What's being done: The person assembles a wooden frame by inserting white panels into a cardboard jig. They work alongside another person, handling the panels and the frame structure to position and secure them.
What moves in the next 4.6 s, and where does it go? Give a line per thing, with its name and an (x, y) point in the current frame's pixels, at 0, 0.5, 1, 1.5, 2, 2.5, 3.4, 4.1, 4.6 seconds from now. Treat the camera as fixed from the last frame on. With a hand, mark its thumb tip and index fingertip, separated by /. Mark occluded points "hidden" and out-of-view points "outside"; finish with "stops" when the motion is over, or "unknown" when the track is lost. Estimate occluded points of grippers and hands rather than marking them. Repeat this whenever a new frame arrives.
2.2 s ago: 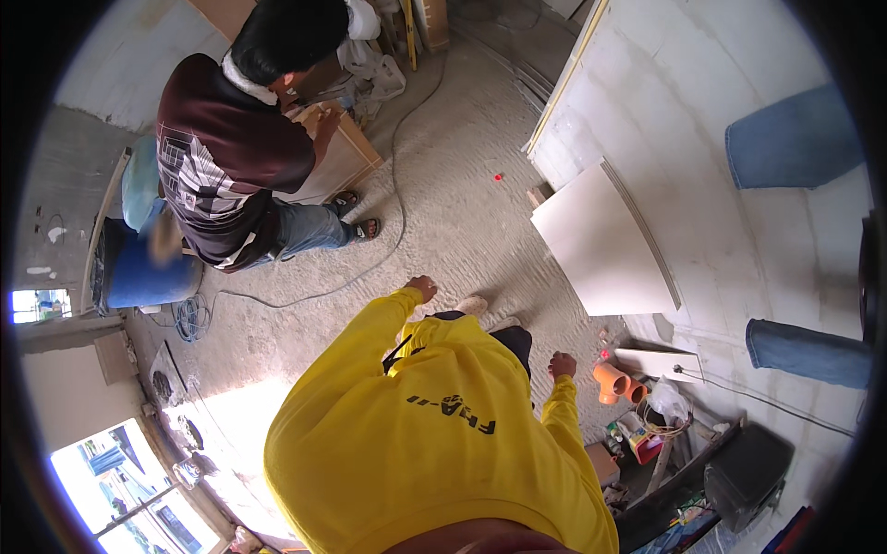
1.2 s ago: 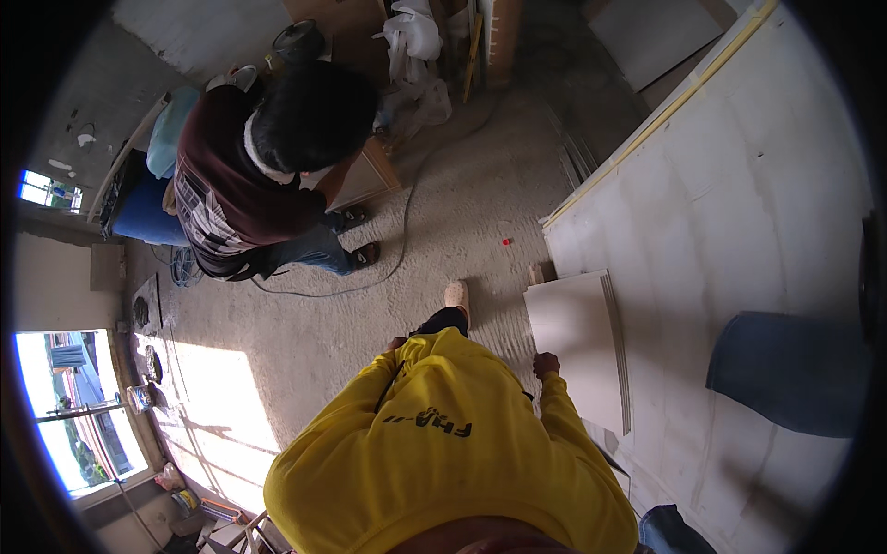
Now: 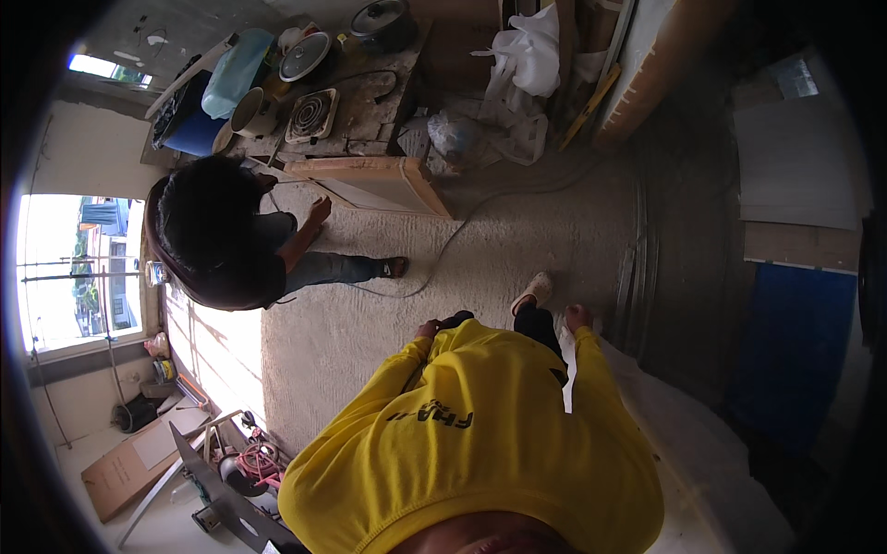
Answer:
left hand: (445, 328)/(443, 323) (457, 294)/(454, 295) (441, 208)/(443, 211) (442, 270)/(446, 276) (472, 247)/(473, 255) (465, 255)/(467, 261) (486, 276)/(490, 281) (463, 282)/(468, 285) (467, 271)/(468, 275)
right hand: (567, 304)/(572, 307) (577, 268)/(580, 271) (552, 189)/(560, 193) (489, 152)/(496, 151) (481, 138)/(486, 136) (466, 154)/(471, 152) (419, 185)/(413, 188) (425, 171)/(421, 170) (408, 191)/(396, 193)

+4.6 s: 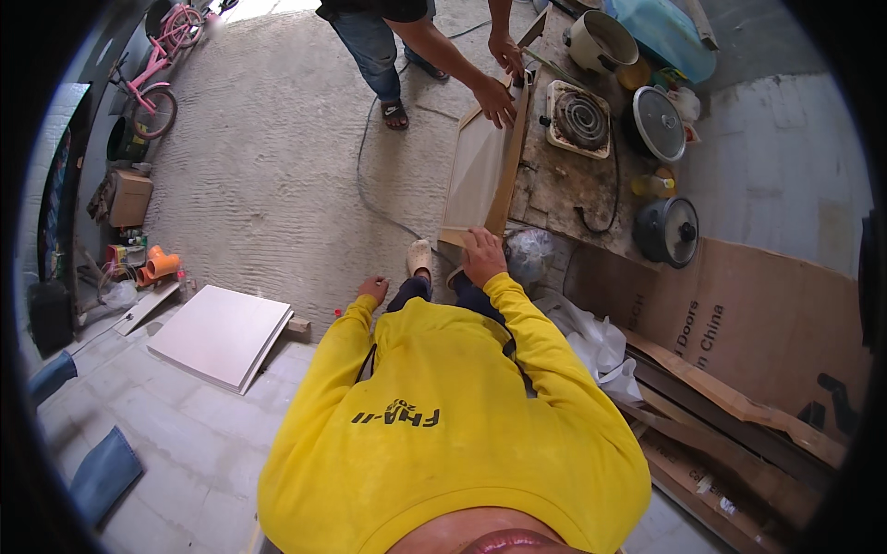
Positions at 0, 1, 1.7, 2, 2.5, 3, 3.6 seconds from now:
flat cardboard tile box: (492, 166) (503, 173) (505, 164) (505, 154) (509, 158) stops
left hand: (384, 281)/(381, 279) (480, 246)/(475, 221) (473, 222)/(466, 210) (470, 249)/(469, 246) (413, 262)/(410, 259) (380, 273)/(377, 270) (459, 279)/(456, 277)
right hand: (467, 250)/(467, 235) (510, 265)/(502, 246) (499, 252)/(496, 238) (512, 241)/(516, 221) (563, 203)/(559, 205) (570, 128)/(566, 132) (503, 239)/(502, 232)

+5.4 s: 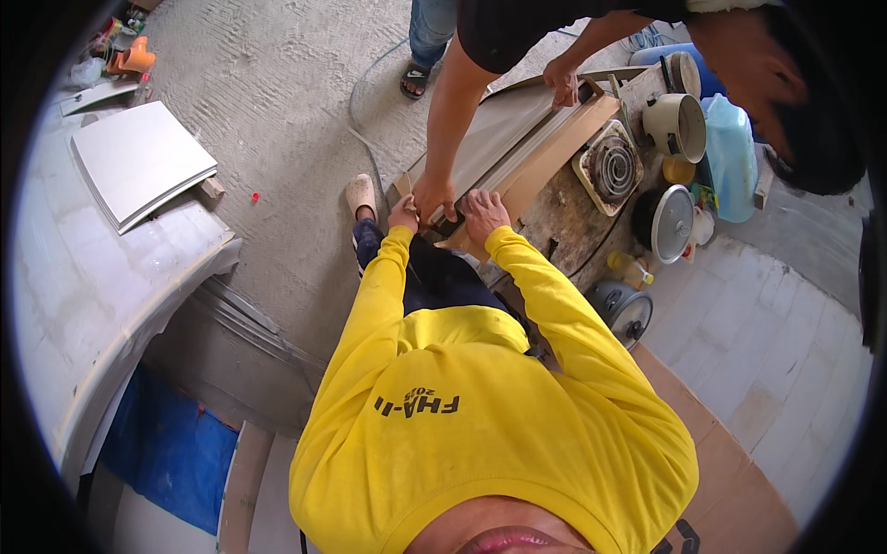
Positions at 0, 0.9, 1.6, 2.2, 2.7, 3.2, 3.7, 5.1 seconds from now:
left hand: (406, 206)/(409, 195) (403, 212)/(406, 210) (405, 211)/(411, 209) (417, 211)/(417, 208) (416, 214)/(413, 207) (411, 215)/(413, 207) (427, 211)/(423, 200) (437, 211)/(429, 205)
right hand: (473, 218)/(468, 197) (470, 219)/(465, 200) (473, 215)/(471, 192) (471, 215)/(471, 194) (467, 212)/(468, 194) (466, 214)/(469, 197) (466, 213)/(469, 195) (441, 258)/(449, 259)

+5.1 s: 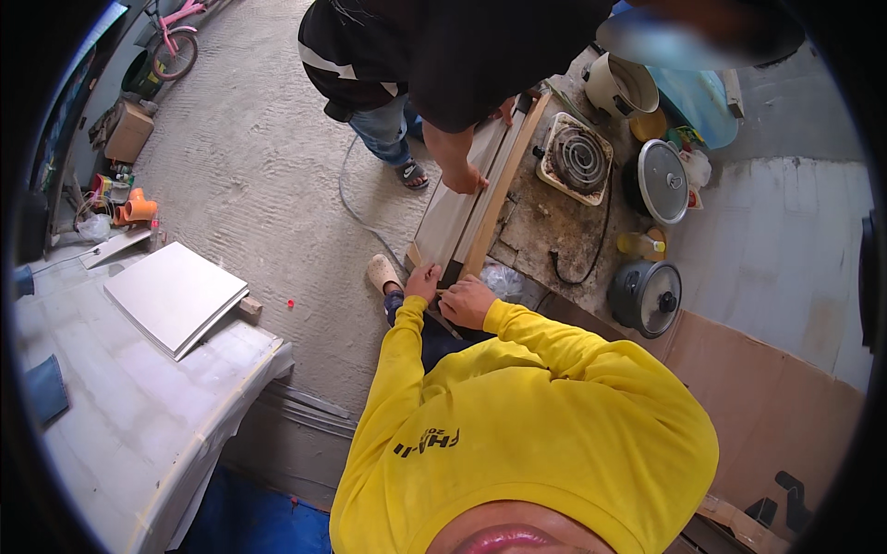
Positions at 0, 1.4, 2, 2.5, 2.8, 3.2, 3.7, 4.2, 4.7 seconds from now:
flat cardboard tile box: (480, 194) (476, 206) (473, 216) (467, 226) (463, 230) (466, 232) (480, 207) (487, 184) (487, 183)
left hand: (438, 268)/(432, 264) (415, 275)/(405, 267) (412, 278)/(409, 273) (415, 289)/(415, 277) (415, 290)/(415, 279) (416, 290)/(420, 279) (416, 286)/(417, 276) (412, 285)/(406, 274) (410, 276)/(404, 265)
right hand: (446, 308)/(455, 307) (471, 270)/(465, 247) (472, 275)/(467, 253) (473, 277)/(471, 262) (473, 278)/(471, 262) (474, 277)/(473, 263) (475, 278)/(474, 270) (473, 276)/(469, 257) (469, 275)/(466, 263)

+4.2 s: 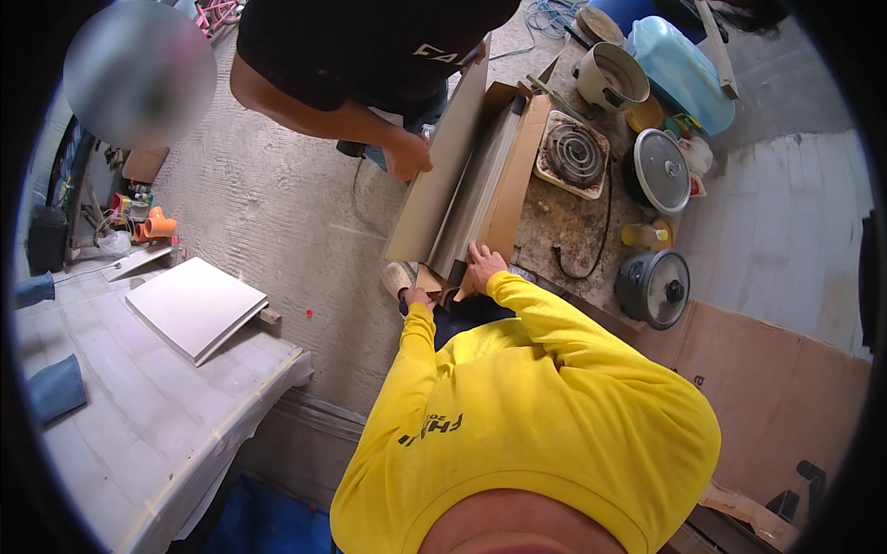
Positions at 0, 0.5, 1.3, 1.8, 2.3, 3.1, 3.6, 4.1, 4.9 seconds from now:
left hand: (422, 289)/(416, 279) (420, 280)/(414, 270) (446, 270)/(447, 264) (407, 250)/(414, 243) (439, 135)/(463, 133) unknown
right hand: (478, 276)/(474, 258) (475, 275)/(471, 264) (456, 279)/(461, 267) (452, 290)/(464, 266) (455, 279)/(463, 266) (452, 268)/(459, 262) (453, 274)/(462, 268) (452, 273)/(459, 270) (446, 251)/(459, 252)

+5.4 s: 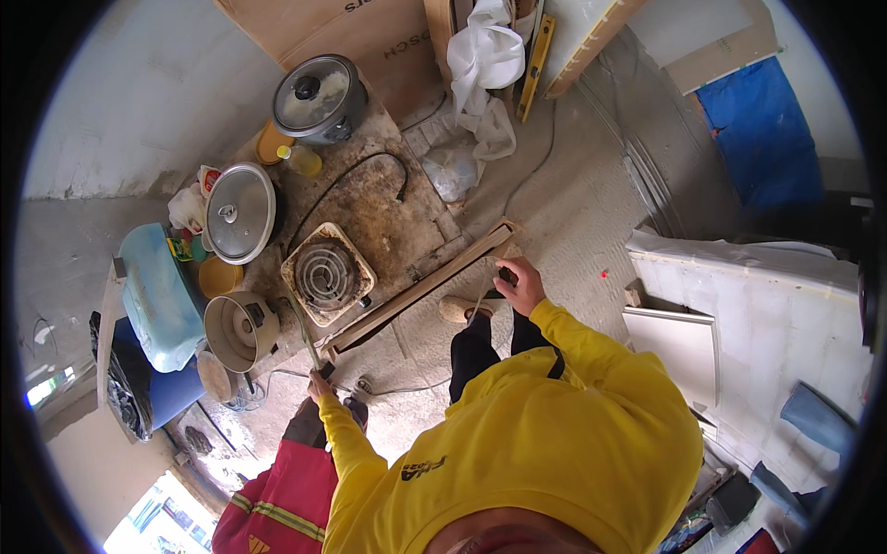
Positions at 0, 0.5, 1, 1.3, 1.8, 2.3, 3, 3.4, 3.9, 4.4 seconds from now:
black plastic corner protector: (507, 276) (464, 323) (506, 212) (491, 230) (452, 300) (362, 368) (272, 388) (260, 383) (246, 376) (246, 376)
black plastic corner protector: (326, 371) (432, 315) (502, 249) (482, 248) (455, 325) (390, 362) (281, 387) (268, 382) (253, 375) (253, 375)
left hand: (313, 369)/(327, 374) (431, 320)/(422, 307) (508, 252)/(481, 238) (505, 256)/(475, 246) (464, 324)/(439, 325) (382, 359)/(383, 351) (286, 379)/(276, 378) (259, 355)/(242, 356) (269, 371)/(251, 379) (371, 339)/(377, 335)
right hand: (499, 281)/(498, 266) (439, 298)/(432, 311) (489, 233)/(483, 239) (495, 243)/(480, 242) (452, 286)/(444, 286) (375, 348)/(376, 341) (326, 375)/(316, 358) (394, 346)/(393, 334) (402, 347)/(404, 339) (462, 274)/(462, 270)

